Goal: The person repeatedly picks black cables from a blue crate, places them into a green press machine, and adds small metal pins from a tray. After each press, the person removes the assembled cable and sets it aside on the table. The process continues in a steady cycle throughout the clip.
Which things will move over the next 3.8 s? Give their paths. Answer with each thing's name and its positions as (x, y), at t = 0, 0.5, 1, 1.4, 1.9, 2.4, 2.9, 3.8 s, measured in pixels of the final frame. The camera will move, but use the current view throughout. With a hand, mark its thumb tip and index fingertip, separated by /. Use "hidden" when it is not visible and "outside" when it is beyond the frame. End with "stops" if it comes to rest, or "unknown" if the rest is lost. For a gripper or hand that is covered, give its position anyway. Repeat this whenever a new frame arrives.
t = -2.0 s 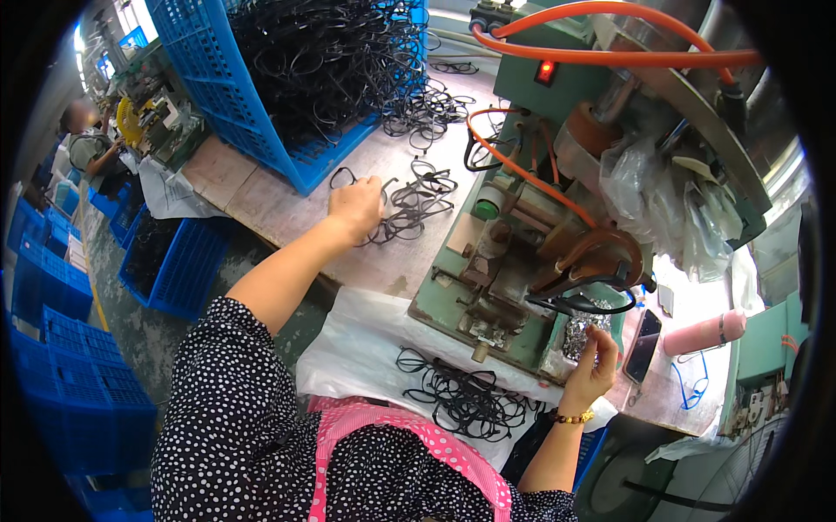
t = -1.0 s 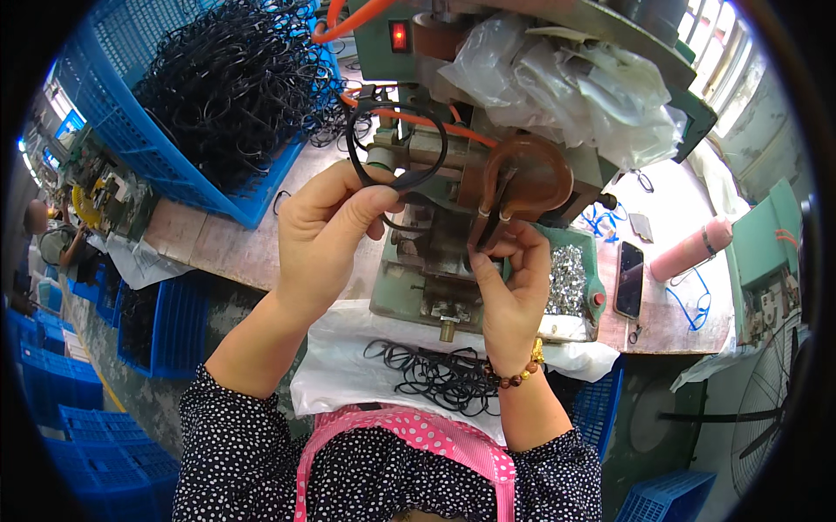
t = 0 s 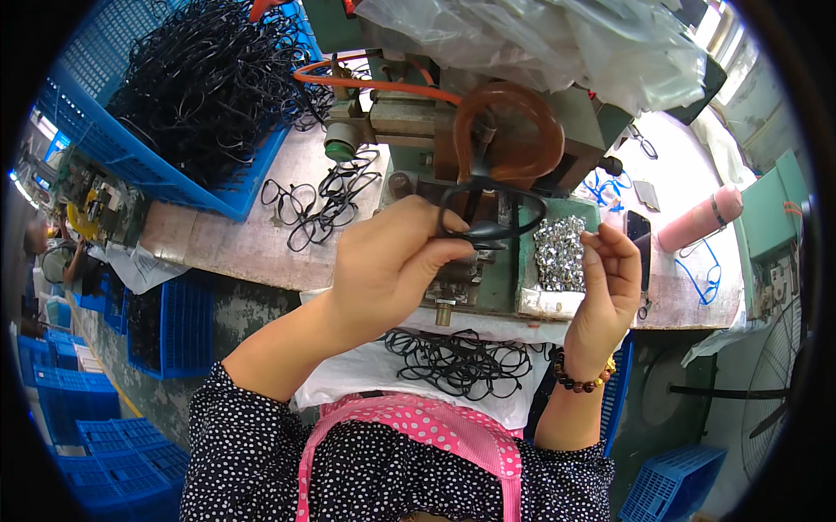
black eyeglass frame: (489, 222) (500, 240) (484, 235) (484, 235) (484, 235) (484, 235) hidden hidden
black eyeglass frame: (287, 197) (287, 197) (287, 197) (283, 196) (299, 198) (387, 255) (358, 158) (357, 152)
left hand: (459, 252)/(452, 234) (468, 253)/(463, 237) (305, 174)/(309, 160) (271, 191)/(269, 186) (290, 201)/(307, 210) (360, 256)/(391, 245) (321, 167)/(354, 141) (328, 160)/(358, 140)
right hand: (593, 254)/(603, 229) (543, 271)/(557, 251) (569, 252)/(569, 236) (562, 259)/(564, 242) (566, 265)/(568, 253) (564, 257)/(568, 246) (480, 239)/(489, 219) (472, 236)/(498, 188)

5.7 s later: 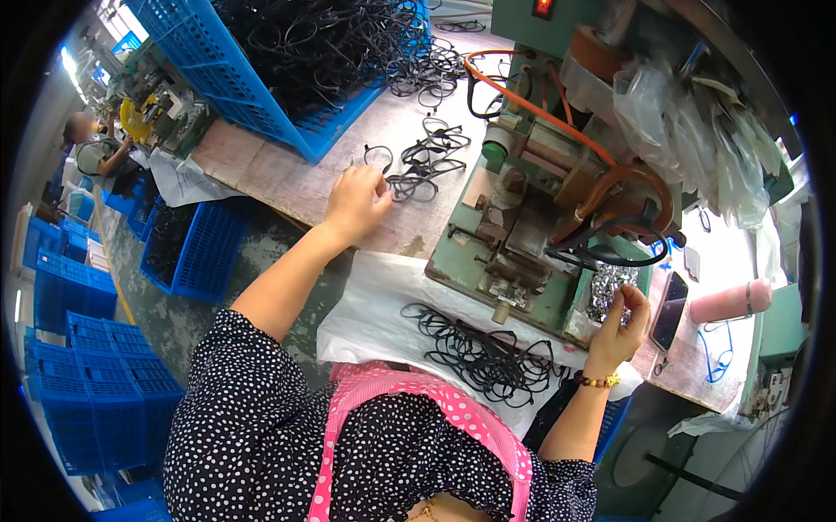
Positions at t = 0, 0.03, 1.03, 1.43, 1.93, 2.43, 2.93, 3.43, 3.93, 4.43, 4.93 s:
tangled pair of black eyeglass frames: (395, 175) (389, 175) (379, 175) (375, 202) (415, 329) (434, 334) (429, 329) (476, 217) (491, 140) (547, 264) (576, 243)
left hand: (386, 191)/(377, 188) (384, 186)/(376, 186) (348, 168)/(357, 153) (350, 185)/(365, 176) (371, 297)/(372, 291) (412, 339)/(421, 313) (408, 336)/(403, 319) (454, 247)/(434, 206) (474, 177)/(467, 152) (532, 264)/(545, 244) (561, 250)/(561, 229)
right hand: (622, 295)/(624, 289) (621, 295)/(623, 289) (620, 300)/(622, 289) (620, 286)/(627, 276) (605, 288)/(615, 274) (596, 304)/(605, 292) (591, 305)/(600, 294) (554, 248)/(582, 222) (553, 245)/(592, 212) (590, 296)/(603, 265) (587, 286)/(598, 263)

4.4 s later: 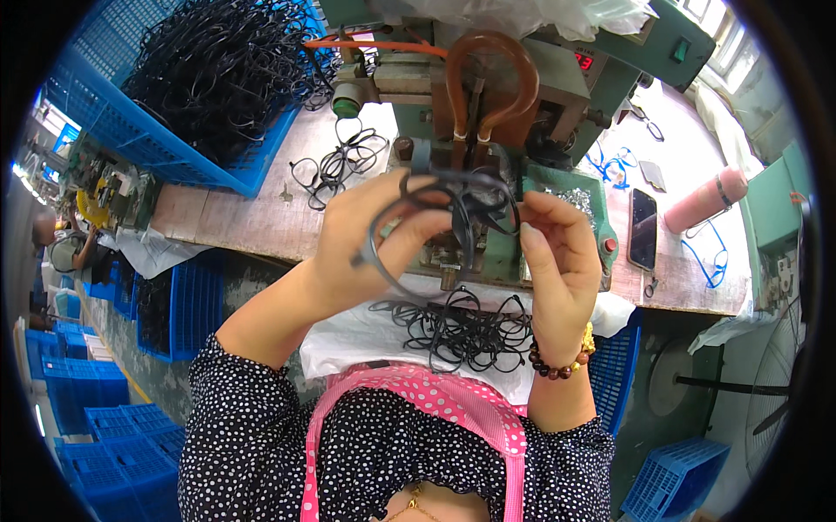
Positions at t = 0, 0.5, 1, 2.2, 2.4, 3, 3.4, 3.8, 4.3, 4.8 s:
tangled pair of black eyeglass frames: (447, 215) (476, 186) (475, 193) (502, 197) (514, 194) (528, 188) (488, 300) (462, 292) (399, 337) (380, 276)
left hand: (439, 222)/(443, 198) (464, 198)/(456, 178) (453, 208)/(448, 189) (388, 282)/(398, 267) (377, 296)/(387, 284) (349, 316)/(357, 307) (332, 323)/(339, 312) (390, 352)/(404, 345) (380, 362)/(384, 352) (341, 264)/(342, 248)
right hand: (520, 234)/(524, 200) (518, 227)/(522, 200) (577, 228)/(578, 216) (573, 224)/(584, 211) (591, 223)/(600, 212) (614, 222)/(619, 208) (536, 325)/(525, 320) (505, 319)/(492, 317) (547, 264)/(561, 250) (576, 229)/(575, 220)

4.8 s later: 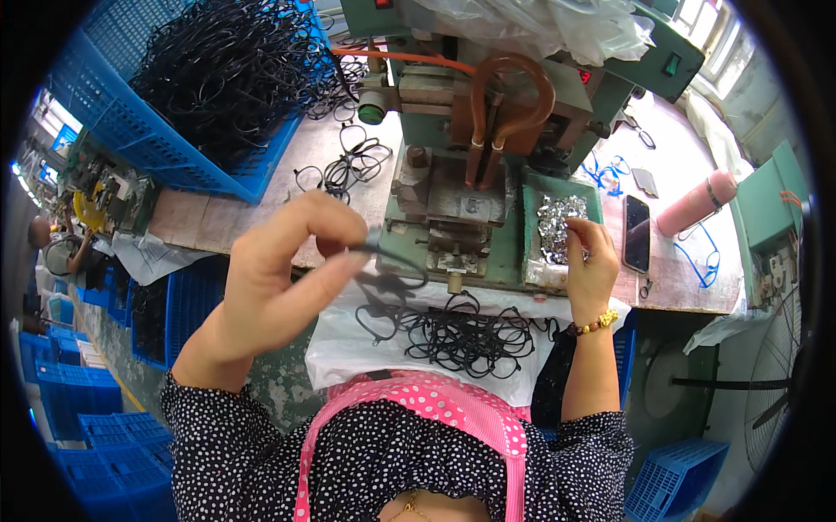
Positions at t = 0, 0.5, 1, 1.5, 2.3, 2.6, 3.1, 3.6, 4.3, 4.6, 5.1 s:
tangled pair of black eyeglass frames: (385, 281) (382, 194) (402, 170) (404, 171) (478, 193) (501, 207) stops
black eyeglass frame: hidden hidden hidden hidden hidden hidden hidden (290, 177) (331, 173) (297, 144) (365, 110)
left hand: (358, 262)/(360, 246) (333, 137)/(357, 138) (349, 100)/(373, 108) (348, 98)/(375, 108) (462, 148)/(469, 142) (482, 194)/(477, 167) (487, 193)/(480, 164) (387, 194)/(385, 165) (309, 200)/(308, 195) (292, 160)/(293, 156) (339, 123)/(359, 113)
right hand: (573, 233)/(571, 225) (561, 234)/(563, 219) (495, 208)/(500, 198) (476, 203)/(503, 166) (505, 216)/(504, 203) (562, 228)/(565, 210) (552, 240)/(558, 232) (567, 232)/(573, 228) (576, 235)/(575, 228) (579, 234)/(579, 227) (494, 208)/(510, 176)

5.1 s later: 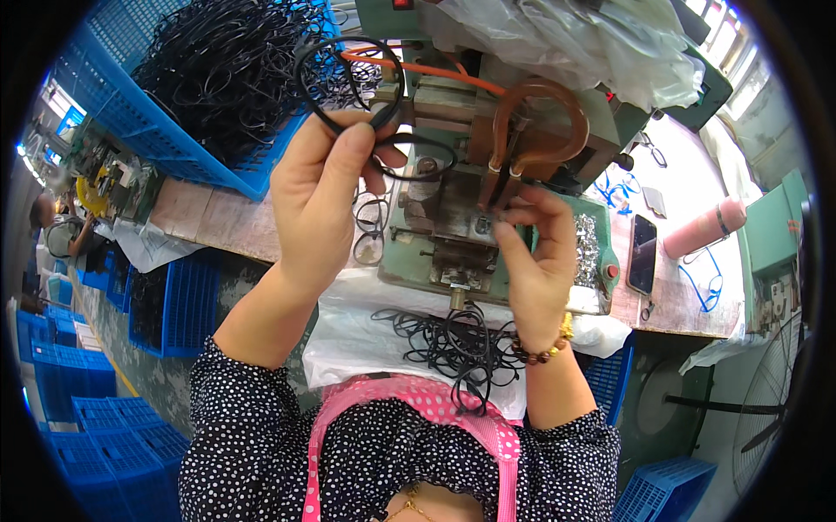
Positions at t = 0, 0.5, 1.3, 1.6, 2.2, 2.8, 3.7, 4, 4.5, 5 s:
tangled pair of black eyeglass frames: (473, 363) (473, 363) (473, 363) (477, 363) (478, 350) (527, 358) (648, 373) (655, 357) (626, 364) hidden
black eyeglass frame: (376, 124) (489, 206) (507, 202) (508, 197) (509, 194) (509, 194) hidden hidden hidden hidden
left hand: (347, 135)/(369, 124) (461, 221)/(465, 207) (483, 216)/(484, 208) (478, 210)/(485, 205) (399, 219)/(404, 190) (302, 202)/(301, 197) (312, 200)/(312, 192) stops
right hand: (505, 228)/(524, 196) (522, 224)/(540, 191) (531, 332)/(525, 322) (494, 381)/(475, 370) (482, 344)/(494, 336) (541, 352)/(540, 351) (692, 377)/(687, 361) (696, 366)/(691, 354) (658, 357)/(647, 351) (591, 329)/(602, 306)

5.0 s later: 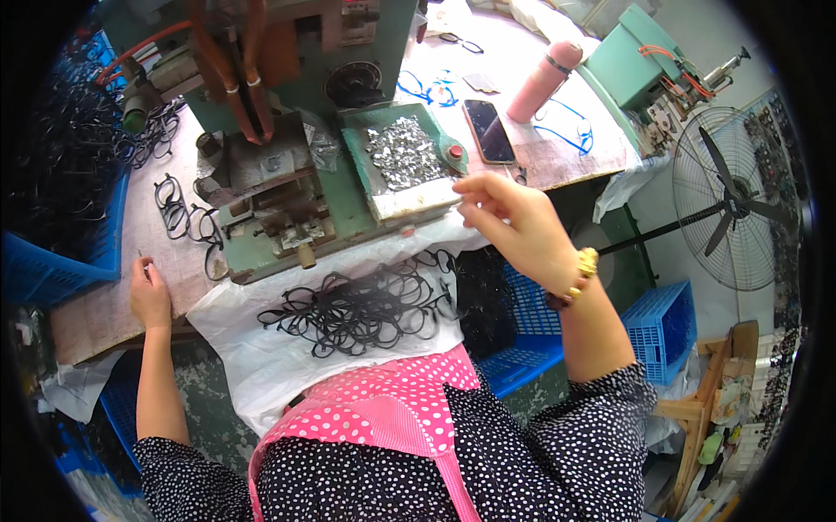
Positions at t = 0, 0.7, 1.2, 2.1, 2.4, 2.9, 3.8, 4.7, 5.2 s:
black eyeglass frame: (209, 206) (209, 206) (203, 217) (111, 181) (128, 134) (267, 127) (288, 112) (258, 110) (258, 110)
black eyeglass frame: (209, 244) (209, 244) (209, 244) (209, 244) (209, 244) (209, 244) (209, 244) (187, 241) (129, 245)
left hand: (149, 264)/(148, 258) (144, 271)/(144, 266) (199, 245)/(197, 221) (86, 205)/(99, 175) (113, 152)/(122, 128) (241, 158)/(232, 148) (263, 169)/(246, 143) (197, 242)/(187, 242) (110, 232)/(116, 219)
right hand: (466, 218)/(464, 189) (406, 143)/(403, 138) (403, 154)/(407, 148) (287, 166)/(297, 125) (265, 164)/(285, 108) (396, 120)/(401, 90) (394, 159)/(397, 155) (411, 160)/(409, 155) (409, 160)/(401, 151)

